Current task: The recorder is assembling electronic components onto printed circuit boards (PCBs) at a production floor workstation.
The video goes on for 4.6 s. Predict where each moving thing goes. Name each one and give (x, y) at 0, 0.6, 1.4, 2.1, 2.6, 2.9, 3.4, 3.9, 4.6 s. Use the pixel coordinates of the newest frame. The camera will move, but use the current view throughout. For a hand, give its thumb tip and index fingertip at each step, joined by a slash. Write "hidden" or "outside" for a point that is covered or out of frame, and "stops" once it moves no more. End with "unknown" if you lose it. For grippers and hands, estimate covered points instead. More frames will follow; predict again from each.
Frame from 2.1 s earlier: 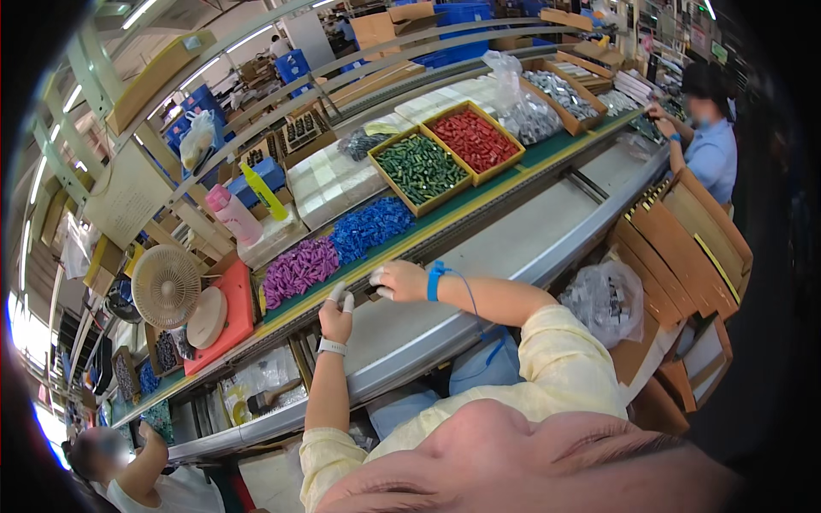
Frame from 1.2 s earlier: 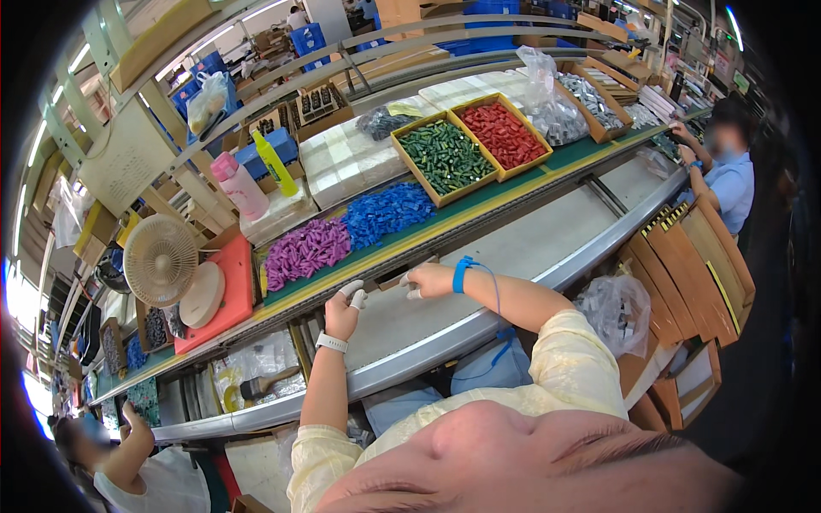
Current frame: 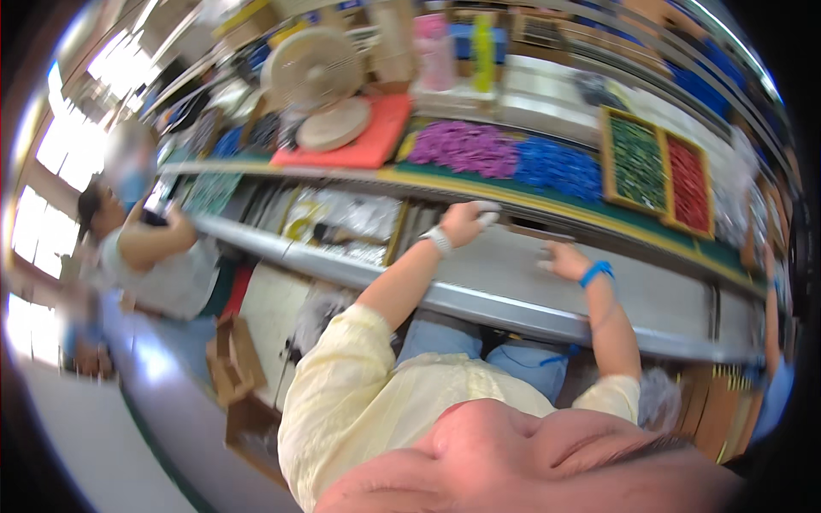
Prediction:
green printed circuit board: (212, 192) (212, 192) (212, 192) (257, 207) (282, 212) (308, 213) (372, 219) (459, 232) (454, 238)
left hand: (493, 217)/(493, 208) (500, 217)/(501, 208) (295, 209)/(290, 197) (284, 204)/(262, 199) (295, 208)/(279, 202) (311, 210)/(308, 209) (354, 230)/(348, 220) (442, 244)/(437, 229) (523, 184)/(526, 177)
right hand: (539, 267)/(543, 249) (568, 216)/(573, 196) (549, 252)/(548, 236) (550, 251)/(550, 232) (547, 251)/(548, 231) (544, 247)/(546, 228) (549, 198)/(546, 186) (542, 194)/(542, 186) (545, 202)/(545, 197)

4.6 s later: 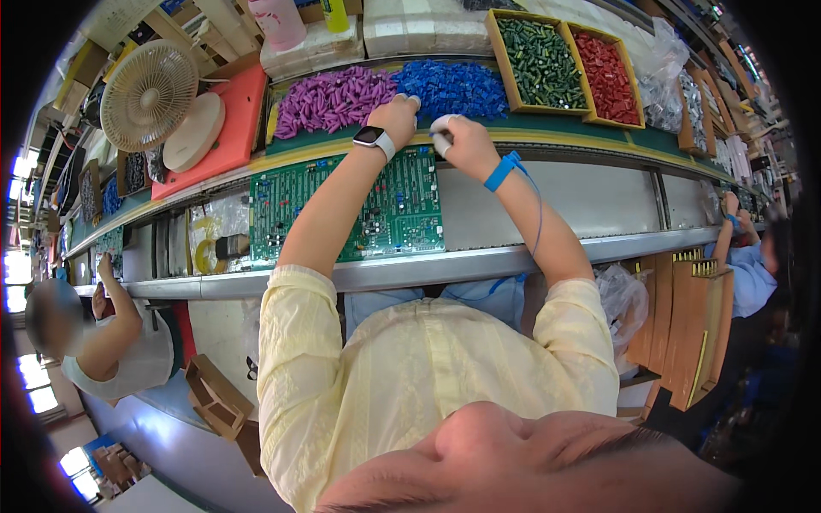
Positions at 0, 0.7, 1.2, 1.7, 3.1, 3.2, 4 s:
blue capacitor: (439, 132) (403, 180) (402, 184) hidden hidden hidden hidden
blue capacitor: hidden (406, 112) (381, 152) (389, 188) hidden hidden hidden
left hand: (412, 117)/(413, 109) (404, 121)/(404, 110) (385, 161)/(386, 148) (387, 192)/(389, 184) (339, 128)/(341, 118) (338, 128)/(340, 118) (353, 183)/(354, 172)
right hand: (441, 134)/(440, 128) (404, 184)/(404, 182) (404, 188)/(405, 185) (435, 121)/(443, 117) (404, 175)/(398, 169) (404, 177)/(398, 171) (406, 182)/(399, 181)

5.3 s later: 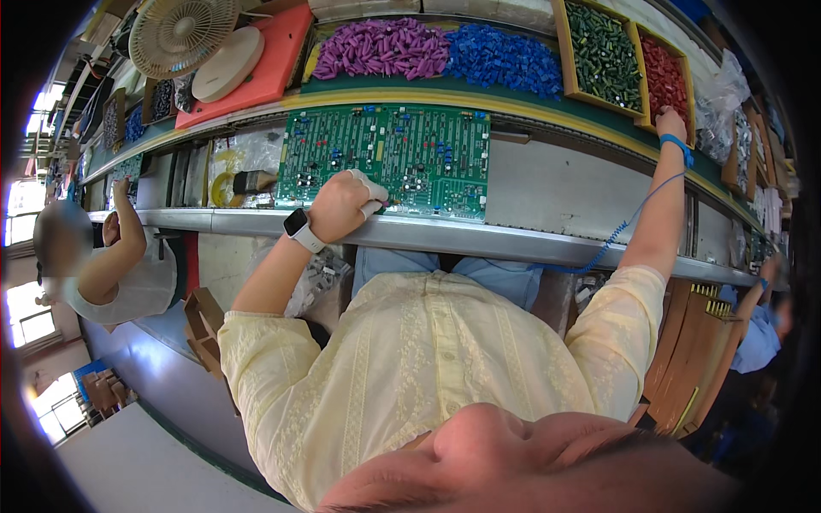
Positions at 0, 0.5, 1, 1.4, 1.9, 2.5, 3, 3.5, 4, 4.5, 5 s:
red capacitor: hidden hidden (500, 191) (485, 202) stops
left hand: (376, 207)/(383, 199) (383, 208)/(388, 202) (402, 181)/(412, 161) (446, 124)/(453, 105) (456, 137)/(460, 110) (457, 138)/(458, 107) (455, 140)/(458, 110) stops
right hand: (659, 115)/(663, 107) (640, 106)/(638, 94) (498, 200)/(496, 183) (493, 210)/(490, 192) (496, 209)/(497, 198) (494, 209)/(496, 198) stops

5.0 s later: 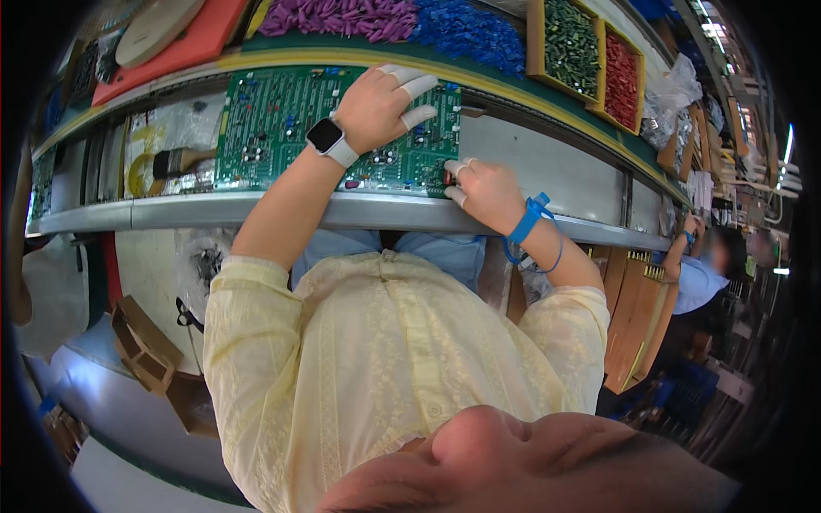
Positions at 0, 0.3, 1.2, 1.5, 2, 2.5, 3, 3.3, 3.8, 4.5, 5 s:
green capacitor: hidden hidden (567, 56) (483, 92) (395, 97) (347, 113) (373, 139) (377, 140) hidden hidden hidden
green capacitor: hidden hidden hidden hidden hidden (550, 58) (504, 75) (438, 120) (420, 129) hidden hidden
left hand: (428, 111)/(435, 81) (421, 112)/(425, 83) (402, 102)/(407, 81) (440, 108)/(465, 88) (401, 111)/(416, 93) (357, 121)/(360, 109) (371, 143)/(367, 132) (374, 145)/(372, 133) (386, 152)/(385, 139) (215, 265)/(214, 260) (196, 265)/(190, 264)
right hand: (451, 190)/(452, 172) (545, 75)/(546, 66) (563, 54)/(567, 48) (488, 96)/(484, 92) (539, 59)/(540, 49) (547, 57)/(550, 55) (496, 76)/(497, 64) (431, 124)/(432, 113) (418, 138)/(412, 127) (420, 138)/(414, 133) (417, 138)/(407, 130)

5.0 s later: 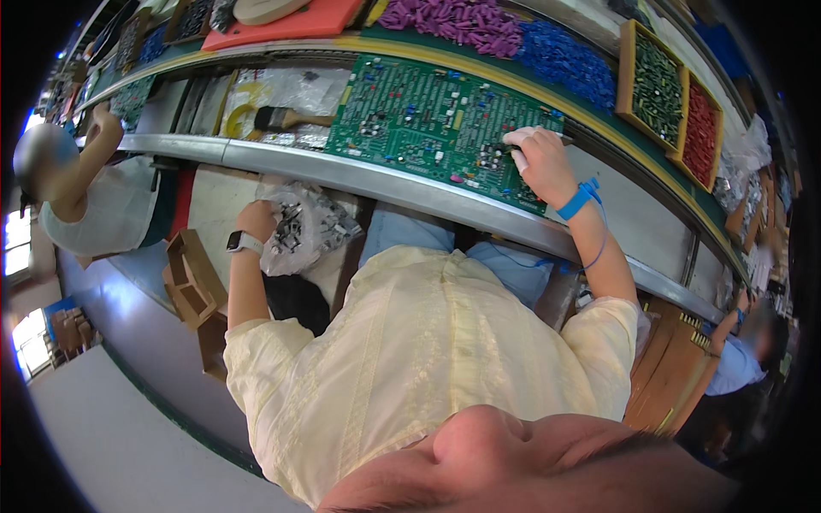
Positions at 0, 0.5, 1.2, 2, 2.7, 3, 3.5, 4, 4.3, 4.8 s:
green printed circuit board: (445, 128) (453, 126) (453, 126) (453, 126) (453, 126) (453, 126) (453, 126) (453, 126) (450, 128) (466, 130)
silver and black heatsink component: hidden hidden hidden hidden hidden hidden hidden (573, 193) (551, 175) (563, 170)
small metal heatsink component: hidden hidden hidden (256, 205) (449, 154) (450, 163) (457, 169) hidden hidden hidden
left hand: (275, 215)/(270, 212) (285, 215)/(284, 217) (280, 201)/(276, 200) (259, 203)/(262, 194) (443, 159)/(459, 148) (444, 165)/(453, 159) (449, 170)/(456, 164) (377, 122)/(385, 88) (330, 126)/(320, 97) (361, 116)/(351, 87)
right hand: (517, 152)/(510, 142) (562, 193)/(562, 175) (626, 340)/(626, 338) (618, 327)/(618, 331) (622, 340)/(625, 341) (625, 334)/(629, 335) (628, 348)/(629, 346) (579, 202)/(573, 184) (557, 181)/(548, 158) (553, 173)/(557, 151)

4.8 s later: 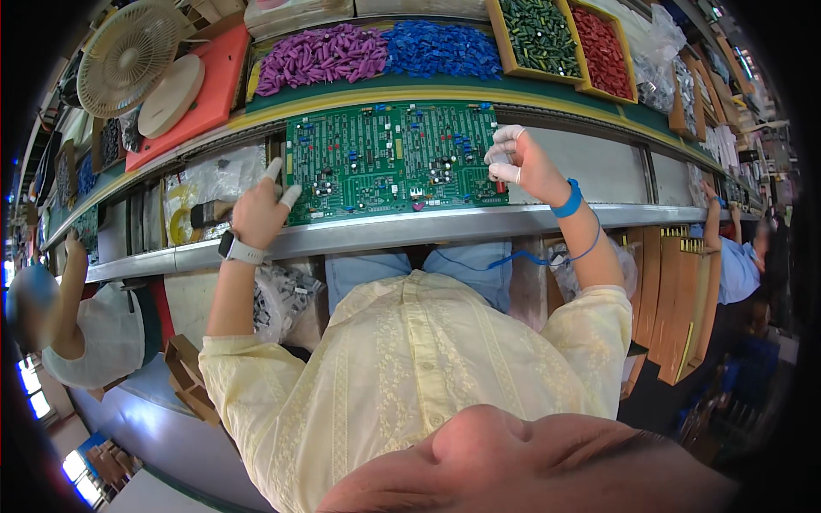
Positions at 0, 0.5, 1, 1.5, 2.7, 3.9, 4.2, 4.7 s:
silver and black heatsink component: (502, 156) (493, 168) (485, 167) (480, 168) hidden hidden hidden hidden
left hand: (294, 186)/(274, 161) (360, 87)/(357, 65) (387, 102)/(386, 82) (384, 101)/(382, 81) (361, 96)/(362, 94) (347, 122)/(348, 112) (333, 139)/(334, 130) (339, 148)/(338, 139)
right hand: (493, 164)/(489, 141) (489, 178)/(478, 157) (488, 179)/(475, 160) (485, 180)/(470, 159) (376, 141)/(369, 137) (370, 139)/(365, 134) (361, 143)/(355, 139) (364, 143)/(357, 139)

